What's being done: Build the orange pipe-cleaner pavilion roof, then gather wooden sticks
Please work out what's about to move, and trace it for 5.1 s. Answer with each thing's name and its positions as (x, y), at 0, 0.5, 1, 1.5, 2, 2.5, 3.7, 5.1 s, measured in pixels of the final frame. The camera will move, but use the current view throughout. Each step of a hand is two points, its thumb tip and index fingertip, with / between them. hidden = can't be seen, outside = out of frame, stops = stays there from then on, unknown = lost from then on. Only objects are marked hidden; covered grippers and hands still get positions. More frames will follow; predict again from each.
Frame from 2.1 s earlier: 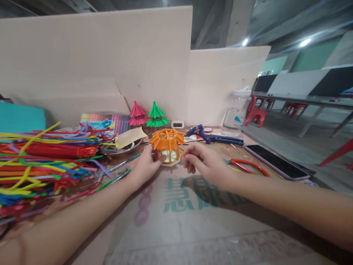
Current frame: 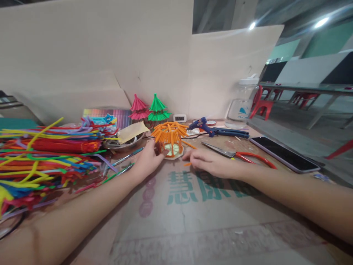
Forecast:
short orange pipe-cleaner piece: (187, 165) (179, 168) (189, 144) hidden hidden hidden hidden hidden
left hand: (168, 150)/(163, 145) (169, 150)/(163, 144) (171, 150)/(164, 145) (171, 151)/(166, 143) (170, 152)/(167, 141) (169, 152)/(168, 142) (170, 153)/(171, 138) (172, 152)/(170, 141)
right hand: (187, 162)/(195, 169) (183, 166)/(188, 176) (192, 141)/(195, 148) (189, 145)/(192, 154) (187, 147)/(190, 153) (186, 149)/(189, 153) (186, 155)/(186, 140) (194, 147)/(192, 145)

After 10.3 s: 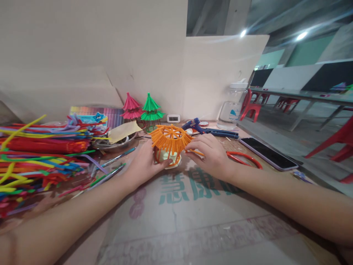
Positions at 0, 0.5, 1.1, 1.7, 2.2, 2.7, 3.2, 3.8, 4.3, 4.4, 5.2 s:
left hand: (171, 158)/(167, 140) (169, 155)/(165, 143) (168, 159)/(161, 159) (167, 158)/(159, 160) unknown
right hand: (185, 151)/(186, 152) (192, 142)/(189, 145) (185, 154)/(184, 154) (190, 145)/(187, 149) (200, 135)/(196, 135) (184, 153)/(185, 152) (188, 148)/(186, 152) (196, 141)/(194, 144) (188, 149)/(188, 147) (186, 150)/(187, 149) (194, 139)/(188, 141)

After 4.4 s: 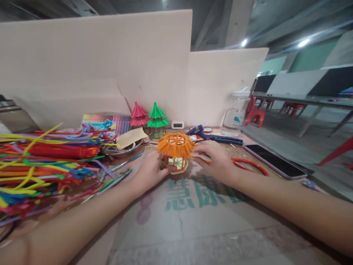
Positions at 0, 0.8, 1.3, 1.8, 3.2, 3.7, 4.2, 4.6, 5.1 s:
orange pipe-cleaner pavilion: (176, 152) (171, 150) (176, 151) (176, 151) (168, 146) (171, 149) (177, 152) stops
left hand: (174, 167)/(170, 163) (170, 156)/(164, 156) (172, 160)/(167, 158) (173, 164)/(166, 166) (164, 157)/(162, 152) (163, 156)/(164, 156) (173, 165)/(170, 159) (173, 164)/(169, 161) (172, 164)/(168, 161)
right hand: (192, 156)/(193, 155) (199, 146)/(194, 147) (195, 156)/(193, 156) (193, 156)/(192, 157) (196, 149)/(195, 150) (190, 156)/(189, 158) (186, 146)/(184, 148) (184, 149)/(186, 149) (185, 155)/(188, 149)

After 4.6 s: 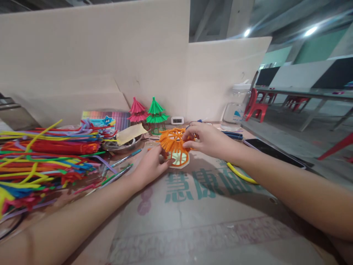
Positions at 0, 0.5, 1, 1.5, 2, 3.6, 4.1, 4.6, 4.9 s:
orange pipe-cleaner pavilion: (176, 146) (176, 146) (175, 146) (174, 146) (174, 147) (165, 142) (172, 147) (174, 149) (175, 150)
left hand: (172, 159)/(168, 156) (172, 159)/(167, 156) (171, 159)/(167, 157) (171, 160)/(167, 160) (173, 161)/(168, 160) (161, 152)/(163, 146) unknown
right hand: (183, 143)/(184, 143) (183, 149)/(186, 143) (186, 148)/(183, 147) (186, 148)/(183, 144) (187, 144)/(190, 148) (193, 158)/(193, 161) (185, 161)/(181, 158) (184, 156)/(184, 160) (185, 156)/(187, 162)

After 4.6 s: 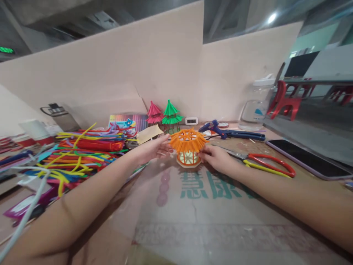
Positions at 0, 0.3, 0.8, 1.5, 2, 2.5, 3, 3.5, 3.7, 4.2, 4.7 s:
orange pipe-cleaner pavilion: (188, 148) (189, 149) (188, 150) (188, 150) (188, 153) (188, 153) (189, 151) (190, 146) (198, 133) (191, 150) (190, 152)
long orange pipe cleaner: (162, 161) (162, 161) (162, 161) (162, 161) (162, 161) (162, 161) (162, 161) (162, 161) (178, 151) (147, 128) hidden
left hand: (172, 135)/(171, 147) (178, 140)/(176, 145) (180, 147)/(178, 148) (172, 141)/(172, 137) (178, 152)/(177, 148) (178, 154)/(178, 149) (166, 132)/(162, 142) (166, 153)/(164, 153) (169, 156)/(168, 157) (127, 129)/(130, 132) (168, 163)/(168, 155)
right hand: (198, 155)/(198, 160) (199, 155)/(201, 161) (200, 155)/(202, 161) (200, 154)/(202, 160) (202, 157)/(202, 161) (202, 157)/(200, 161) (202, 154)/(200, 158) (202, 151)/(203, 157) (207, 140)/(209, 147) (203, 155)/(206, 160) (203, 156)/(201, 160)

